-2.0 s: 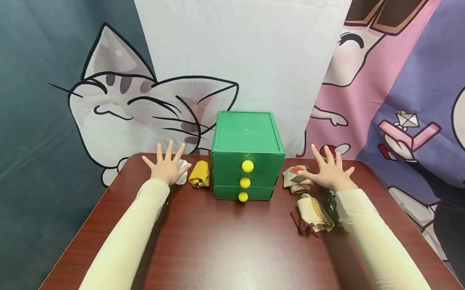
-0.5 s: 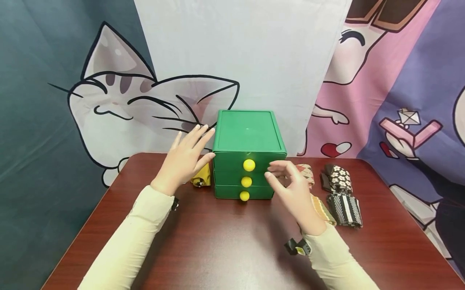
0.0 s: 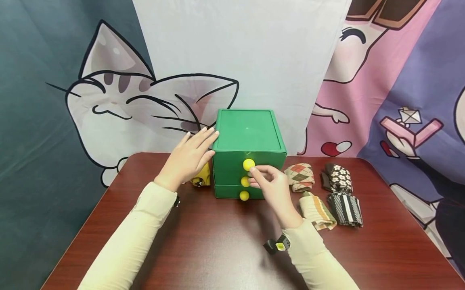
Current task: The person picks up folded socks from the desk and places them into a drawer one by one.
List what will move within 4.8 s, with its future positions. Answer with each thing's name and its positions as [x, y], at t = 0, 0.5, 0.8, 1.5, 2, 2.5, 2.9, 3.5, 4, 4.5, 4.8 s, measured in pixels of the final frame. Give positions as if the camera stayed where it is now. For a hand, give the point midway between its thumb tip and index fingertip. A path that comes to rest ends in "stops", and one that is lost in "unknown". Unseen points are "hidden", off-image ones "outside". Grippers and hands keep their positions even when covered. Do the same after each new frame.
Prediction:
green drawer with yellow knob: [249, 161] [249, 161] [249, 164] [251, 176] [252, 185] stops
right hand: [250, 169] [246, 167] [247, 171] [249, 194] [251, 212] [251, 218] [274, 216] [310, 175] [309, 164] unknown

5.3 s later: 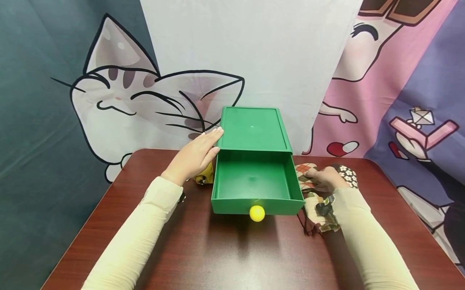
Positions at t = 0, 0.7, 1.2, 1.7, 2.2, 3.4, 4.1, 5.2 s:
beige argyle folded socks: [306, 176] [309, 172] [312, 165] [318, 155] [322, 140] [245, 162] [242, 175] [235, 179]
right hand: [308, 178] [311, 174] [316, 165] [327, 155] [329, 138] [259, 159] [254, 176] [253, 182]

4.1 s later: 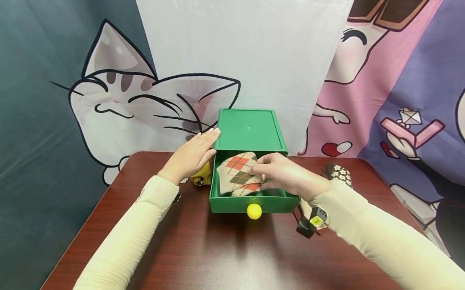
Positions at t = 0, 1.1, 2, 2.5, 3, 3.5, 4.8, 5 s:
cream folded socks with orange and green stripes: [305, 209] [305, 209] [305, 209] [305, 209] [316, 208] [314, 208] [308, 199] [308, 196]
right hand: [251, 175] [250, 181] [313, 175] [317, 192] [321, 201] [317, 206] [309, 197] [310, 193]

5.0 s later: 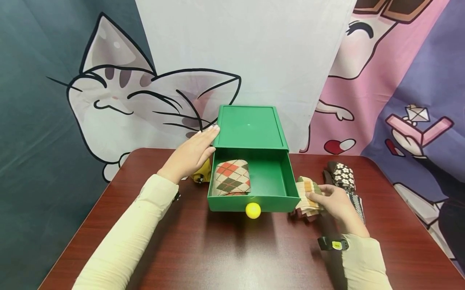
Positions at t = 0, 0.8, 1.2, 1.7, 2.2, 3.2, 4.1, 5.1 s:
cream folded socks with orange and green stripes: [309, 197] [315, 176] [328, 165] [330, 154] [302, 150] [275, 162] [263, 170] [266, 175]
right hand: [312, 192] [324, 173] [339, 163] [344, 150] [319, 142] [285, 155] [272, 163] [269, 164]

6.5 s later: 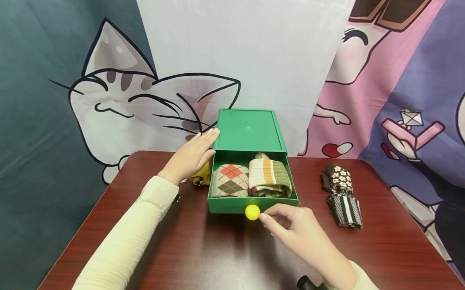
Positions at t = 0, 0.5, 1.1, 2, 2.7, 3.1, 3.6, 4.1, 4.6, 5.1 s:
green drawer with yellow knob: [252, 191] [252, 191] [251, 181] [250, 160] stops
green drawer with yellow knob: hidden hidden hidden [247, 177] [247, 177] [247, 177] [247, 178] [248, 184] [249, 196] [249, 204]
right hand: [259, 220] [250, 221] [249, 203] [247, 172] [248, 170] [249, 178] [244, 186] [245, 198] [249, 223] [254, 242]

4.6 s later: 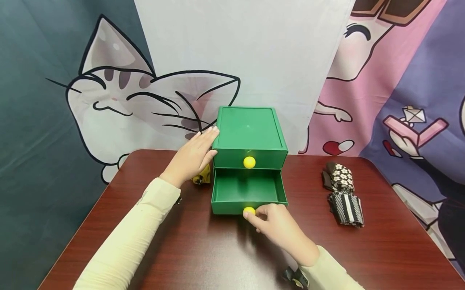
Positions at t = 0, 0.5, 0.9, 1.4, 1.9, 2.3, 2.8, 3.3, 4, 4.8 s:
brown floral folded socks: [339, 177] [339, 177] [339, 177] [339, 177] [339, 177] [339, 177] [335, 176] [331, 175] [326, 171] [316, 164]
right hand: [249, 223] [255, 242] [251, 243] [291, 208] [325, 173] [339, 169] unknown

